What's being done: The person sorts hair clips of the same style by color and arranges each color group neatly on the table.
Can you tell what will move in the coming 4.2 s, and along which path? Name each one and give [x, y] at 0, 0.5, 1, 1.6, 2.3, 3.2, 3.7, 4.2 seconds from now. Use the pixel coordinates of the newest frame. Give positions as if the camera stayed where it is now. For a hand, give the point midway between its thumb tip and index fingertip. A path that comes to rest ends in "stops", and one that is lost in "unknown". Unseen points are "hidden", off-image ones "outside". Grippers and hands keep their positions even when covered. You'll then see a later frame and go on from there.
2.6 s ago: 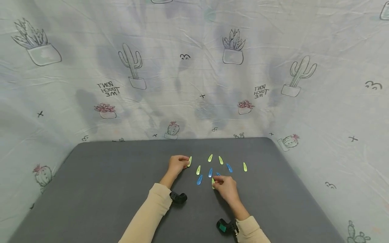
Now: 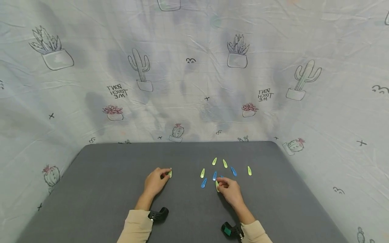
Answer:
green snap hair clip: [218, 186] [213, 184] [199, 181] [183, 176] [174, 173] stops
right hand: [216, 185] [211, 183] [197, 179] [181, 175] [171, 172] [171, 172] [177, 172] [192, 172]

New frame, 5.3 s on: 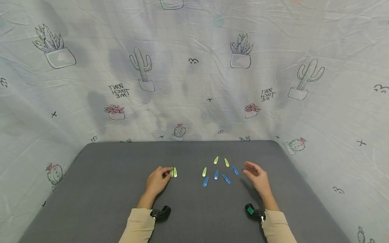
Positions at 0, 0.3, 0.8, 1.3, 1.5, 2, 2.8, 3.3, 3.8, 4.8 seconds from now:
green snap hair clip: [251, 170] [251, 170] [251, 170] [251, 169] [251, 169] [251, 169] [240, 171] [221, 173] [203, 177] [181, 173]
right hand: [244, 167] [253, 168] [253, 169] [251, 168] [250, 168] [251, 169] [240, 169] [220, 172] [202, 175] [179, 172]

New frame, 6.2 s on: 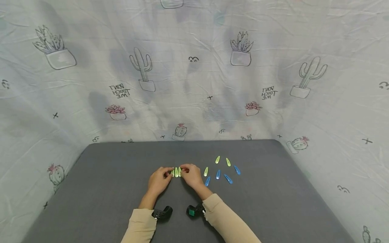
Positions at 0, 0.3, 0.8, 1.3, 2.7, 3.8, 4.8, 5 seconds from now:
green snap hair clip: [206, 171] [206, 171] [206, 171] hidden [206, 170] [203, 169] [191, 171] [188, 172]
right hand: [179, 171] [180, 171] [187, 174] [200, 172] [203, 171] [201, 169] [189, 171] [186, 171]

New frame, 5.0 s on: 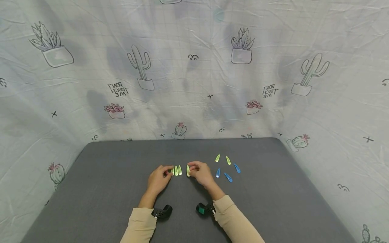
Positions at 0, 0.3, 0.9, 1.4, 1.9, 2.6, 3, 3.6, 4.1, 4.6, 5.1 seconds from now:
right hand: [186, 170] [183, 171] [182, 169] [182, 169] [183, 169] [193, 165] [205, 163] [226, 161] [229, 159] [228, 159] [226, 160]

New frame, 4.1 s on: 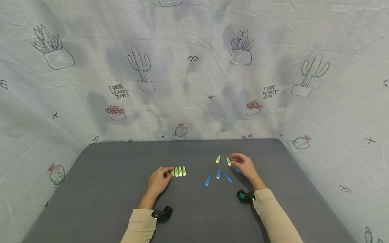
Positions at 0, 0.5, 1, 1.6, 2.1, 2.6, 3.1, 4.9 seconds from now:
green snap hair clip: [229, 162] [228, 161] [229, 160] [228, 159] [227, 158] [219, 161] [205, 166] [188, 171]
right hand: [230, 160] [228, 160] [227, 161] [227, 160] [226, 158] [217, 161] [204, 165] [186, 170]

